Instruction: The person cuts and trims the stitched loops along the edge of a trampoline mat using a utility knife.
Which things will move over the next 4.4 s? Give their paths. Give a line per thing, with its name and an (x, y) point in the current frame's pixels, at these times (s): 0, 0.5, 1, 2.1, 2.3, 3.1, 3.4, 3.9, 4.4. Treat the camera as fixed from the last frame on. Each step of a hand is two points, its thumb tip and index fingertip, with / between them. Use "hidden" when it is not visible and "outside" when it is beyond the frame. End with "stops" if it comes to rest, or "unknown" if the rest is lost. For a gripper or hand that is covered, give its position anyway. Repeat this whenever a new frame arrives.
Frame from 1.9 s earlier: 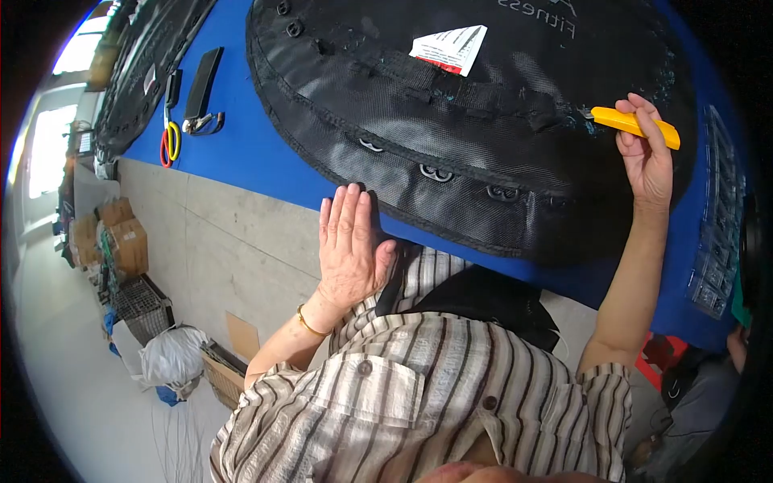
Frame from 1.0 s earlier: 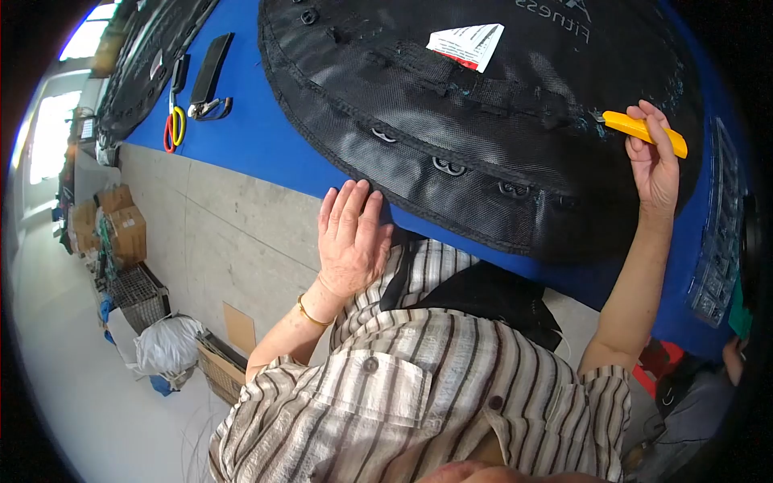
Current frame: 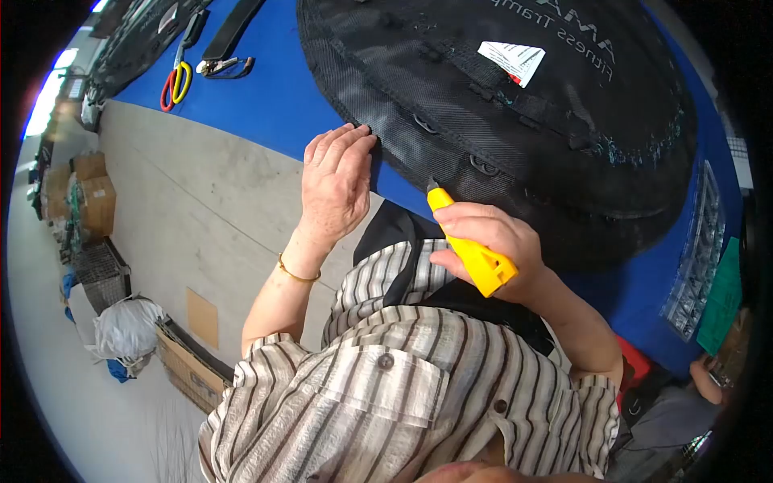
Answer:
yellow utility knife: (469, 242) (445, 239) (454, 242) (531, 223) (557, 219) (603, 203) (648, 148) (655, 160) (650, 168)
round black trampoline mat: (522, 91) (522, 91) (522, 91) (522, 91) (522, 91) (522, 91) (522, 91) (561, 86) (568, 89)
left hand: (365, 158)/(373, 138) (365, 153)/(374, 137) (366, 156)/(373, 136) (407, 173)/(375, 132) (410, 176)/(375, 133) (410, 171)/(386, 129) (530, 106)/(528, 81) (579, 101)/(569, 97) (590, 162)/(578, 122)
right hand: (437, 263)/(452, 227) (416, 256)/(426, 224) (427, 253)/(439, 227) (499, 230)/(522, 205) (526, 221)/(551, 199) (581, 194)/(603, 179) (644, 134)/(645, 121) (660, 151)/(652, 140) (649, 161)/(646, 150)

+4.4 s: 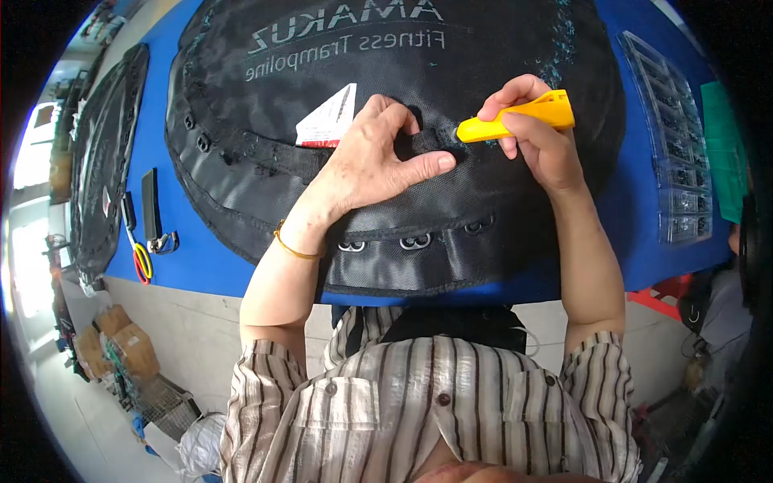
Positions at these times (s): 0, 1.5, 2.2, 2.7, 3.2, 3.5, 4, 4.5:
yellow utility knife: (517, 120) (509, 145) (501, 139) (497, 148) (508, 148) (512, 141) stops
round black trampoline mat: (389, 103) (393, 102) (391, 101) (392, 101) (391, 102) (392, 101) (364, 103) (364, 99)
left hand: (443, 166)/(412, 132) (421, 151)/(408, 144) (417, 149)/(409, 143) (416, 149)/(409, 143) (413, 148)/(408, 142) (433, 155)/(410, 140) (438, 160)/(402, 152) (437, 156)/(419, 156)
right hand: (508, 114)/(501, 101) (485, 155)/(490, 110) (477, 138)/(486, 119) (473, 142)/(485, 131) (482, 142)/(492, 134) (489, 134)/(497, 124) (485, 136)/(490, 125) (488, 129)/(490, 117)

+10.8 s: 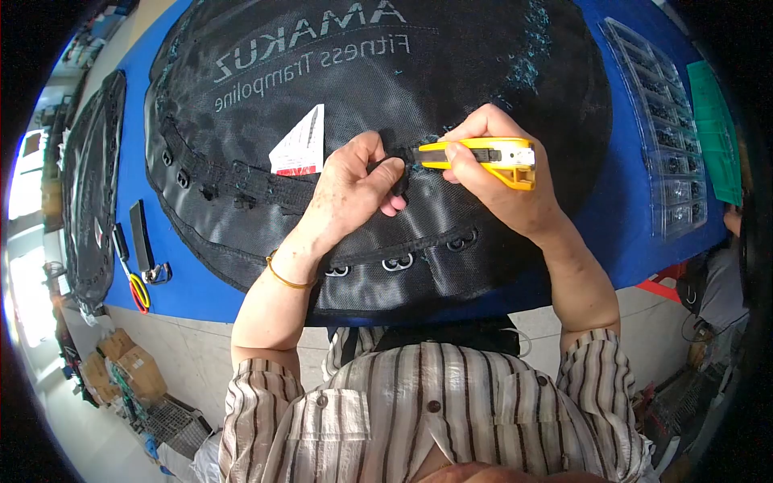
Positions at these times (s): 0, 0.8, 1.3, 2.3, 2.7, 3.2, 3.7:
yellow utility knife: (478, 156) (484, 140) (480, 145) (493, 136) (490, 132) (489, 135) (489, 141)
left hand: (403, 160)/(388, 170) (414, 177)/(385, 160) (403, 174)/(390, 169) (424, 175)/(406, 175) (412, 159)/(398, 167) stops
right hand: (452, 154)/(456, 145) (458, 138)/(461, 132) (454, 141)/(461, 137) (467, 134)/(475, 131) (465, 128)/(468, 124) (464, 135)/(468, 126) (462, 139)/(469, 136)

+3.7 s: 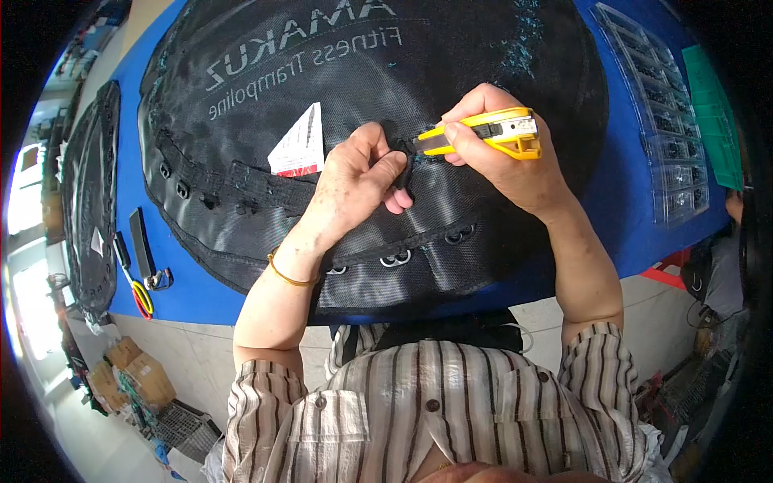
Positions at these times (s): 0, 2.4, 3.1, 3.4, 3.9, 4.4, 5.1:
yellow utility knife: (478, 133) (470, 125) (471, 126) (476, 132) (470, 141) (491, 124) (525, 79)
left hand: (405, 154)/(390, 164) (400, 151)/(385, 161) (399, 153)/(386, 162) (399, 152)/(386, 161) (399, 152)/(385, 162) (398, 152)/(383, 164) (405, 171)/(380, 152)
right hand: (450, 132)/(458, 128) (447, 126)/(448, 112) (446, 128)/(451, 120) (449, 132)/(454, 126) (442, 137)/(452, 132) (469, 114)/(472, 117) (525, 60)/(515, 64)

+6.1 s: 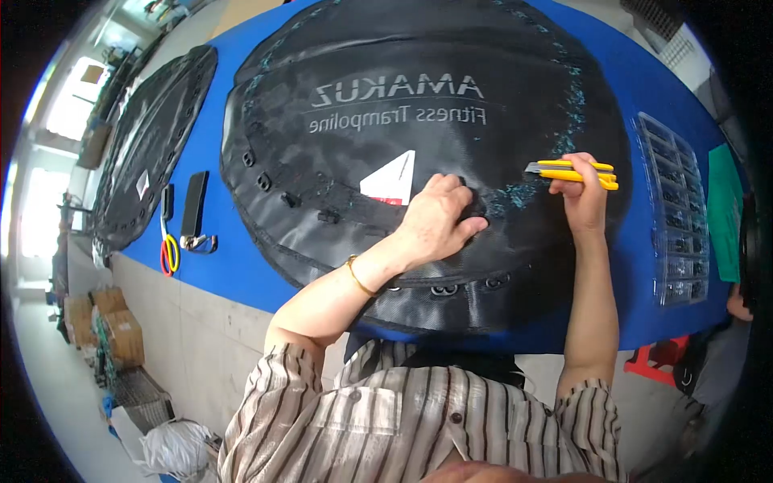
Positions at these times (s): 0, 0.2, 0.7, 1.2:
round black trampoline mat: (417, 145) (412, 147) (428, 156) (446, 165)

